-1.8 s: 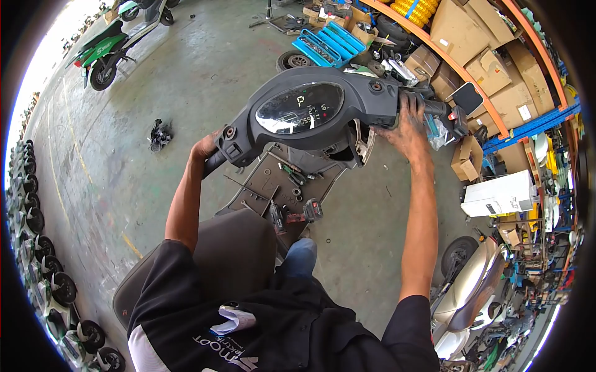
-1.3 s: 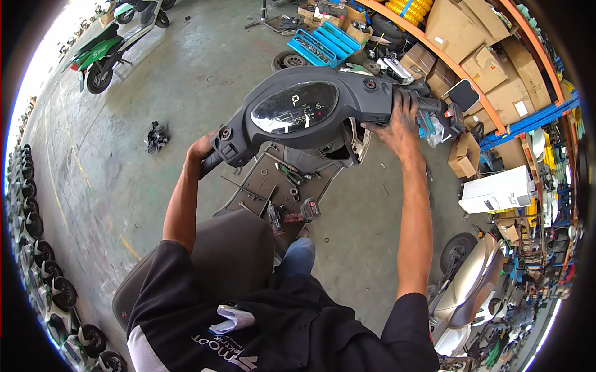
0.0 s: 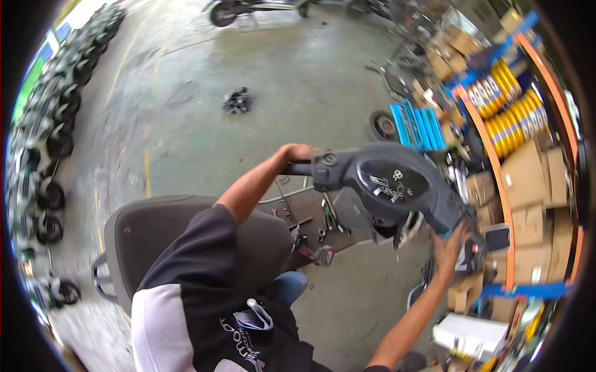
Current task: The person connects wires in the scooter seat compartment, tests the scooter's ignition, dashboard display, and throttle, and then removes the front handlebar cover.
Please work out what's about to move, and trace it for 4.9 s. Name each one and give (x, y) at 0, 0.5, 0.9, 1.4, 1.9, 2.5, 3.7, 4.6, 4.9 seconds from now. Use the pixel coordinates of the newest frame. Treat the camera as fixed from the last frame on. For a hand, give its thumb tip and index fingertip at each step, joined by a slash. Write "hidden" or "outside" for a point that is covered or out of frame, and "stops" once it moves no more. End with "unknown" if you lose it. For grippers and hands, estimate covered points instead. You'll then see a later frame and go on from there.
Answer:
left hand: (317, 163)/(325, 161) (330, 161)/(338, 159) (330, 160)/(337, 159) (329, 161)/(334, 160) stops
right hand: (416, 196)/(438, 170) (430, 227)/(467, 218) (430, 230)/(466, 217) (431, 237)/(465, 217) (431, 236)/(465, 215) (428, 232)/(465, 215) (320, 193)/(330, 199) (431, 247)/(461, 241) (432, 236)/(467, 217)

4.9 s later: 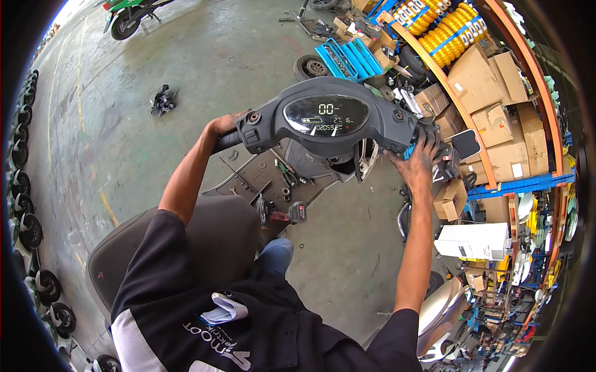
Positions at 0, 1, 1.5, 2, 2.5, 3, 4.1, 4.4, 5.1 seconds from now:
scooter handlebar with dashboard display: (326, 117) (326, 117) (327, 116) (326, 116) (326, 116) (327, 116) (338, 119) (344, 121) (355, 128)
left hand: (253, 122)/(259, 118) (252, 123)/(259, 117) (250, 124)/(257, 117) (248, 124)/(255, 116) (247, 123)/(254, 117) (248, 125)/(256, 118) (343, 172)/(340, 161) (340, 171)/(333, 165) (339, 157)/(340, 162)
right hand: (389, 157)/(420, 128) (385, 157)/(424, 129) (385, 153)/(425, 131) (386, 154)/(424, 132) (388, 153)/(426, 132) (388, 151)/(425, 136) (384, 167)/(421, 152) (382, 174)/(419, 161) (370, 191)/(408, 191)

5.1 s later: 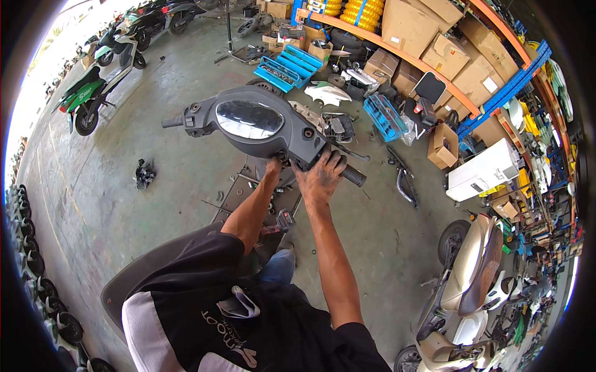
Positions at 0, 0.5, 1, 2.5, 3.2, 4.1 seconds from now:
left hand: (282, 153)/(286, 157) (279, 152)/(284, 156) (289, 153)/(284, 149) (180, 124)/(178, 112) stops
right hand: (295, 165)/(331, 148) (296, 166)/(331, 147) (296, 164)/(331, 146) (299, 165)/(331, 138) (300, 162)/(330, 134) (300, 158)/(331, 132)

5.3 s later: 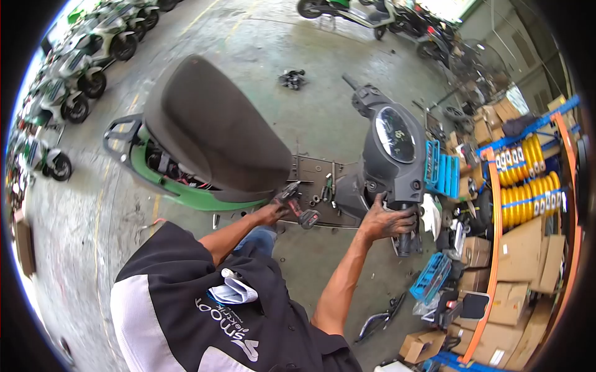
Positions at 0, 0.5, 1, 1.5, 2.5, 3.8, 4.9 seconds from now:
scooter handlebar with dashboard display: (392, 141) (376, 149) (368, 149) (366, 152) (372, 151) (376, 151) (376, 148)
left hand: (287, 214)/(286, 211) (165, 298)/(166, 297) (188, 300)/(190, 299) (159, 283)/(162, 281) (173, 302)/(175, 301) (171, 298)/(172, 295) (172, 288)/(175, 288)
right hand: (384, 194)/(418, 207) (378, 198)/(410, 211) (371, 197)/(399, 215) (370, 198)/(398, 217) (372, 198)/(401, 215) (370, 194)/(394, 212) (369, 193)/(390, 211)

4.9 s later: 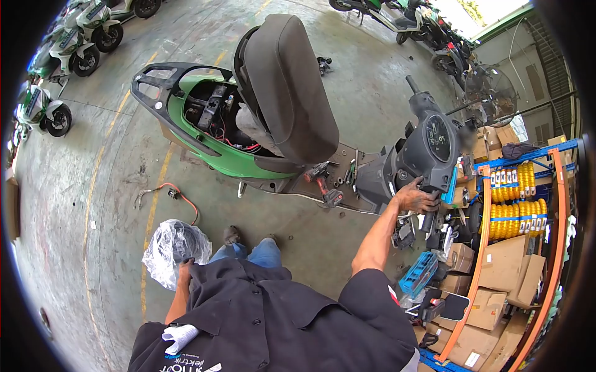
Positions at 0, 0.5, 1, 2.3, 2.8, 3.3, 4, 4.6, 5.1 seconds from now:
scooter handlebar with dashboard display: (433, 142) (429, 147) (422, 148) (434, 139) (437, 136) (434, 133) (432, 133) (434, 135) (439, 140)
left hand: (191, 258)/(193, 258) (188, 254)/(190, 254) (198, 266)/(199, 267) (196, 232)/(197, 232) (233, 174)/(233, 175) (239, 191)/(237, 193) (235, 205)/(233, 206) (230, 273)/(229, 272) (231, 277)/(230, 275)
right hand: (421, 176)/(437, 193) (421, 178)/(433, 198) (421, 179)/(431, 197) (411, 174)/(407, 182) (432, 173)/(443, 194) (444, 173)/(454, 181) (440, 172)/(452, 180) (443, 171)/(455, 183) (444, 172)/(455, 189)

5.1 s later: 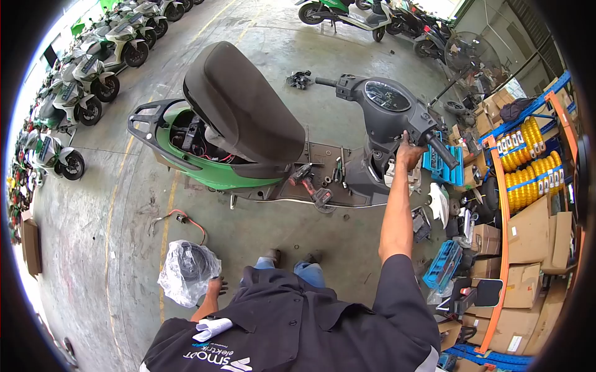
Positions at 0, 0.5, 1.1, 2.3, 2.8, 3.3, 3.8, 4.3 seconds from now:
scooter handlebar with dashboard display: (387, 102) (396, 106) (399, 103) (401, 107) (364, 109) (384, 109) (378, 109) (378, 107)
left hand: (222, 278)/(223, 277) (300, 215)/(299, 214) (382, 157)/(378, 148) (379, 159)/(377, 154) (370, 158)/(368, 157) (399, 167)/(389, 159) (396, 166)/(373, 160) (394, 171)/(372, 174)
right hand: (404, 133)/(426, 149) (411, 138)/(431, 148) (410, 140)/(429, 144) (402, 144)/(413, 142) (418, 247)/(421, 244) (424, 276)/(423, 278) (426, 254)/(424, 255) (415, 278)/(413, 277)

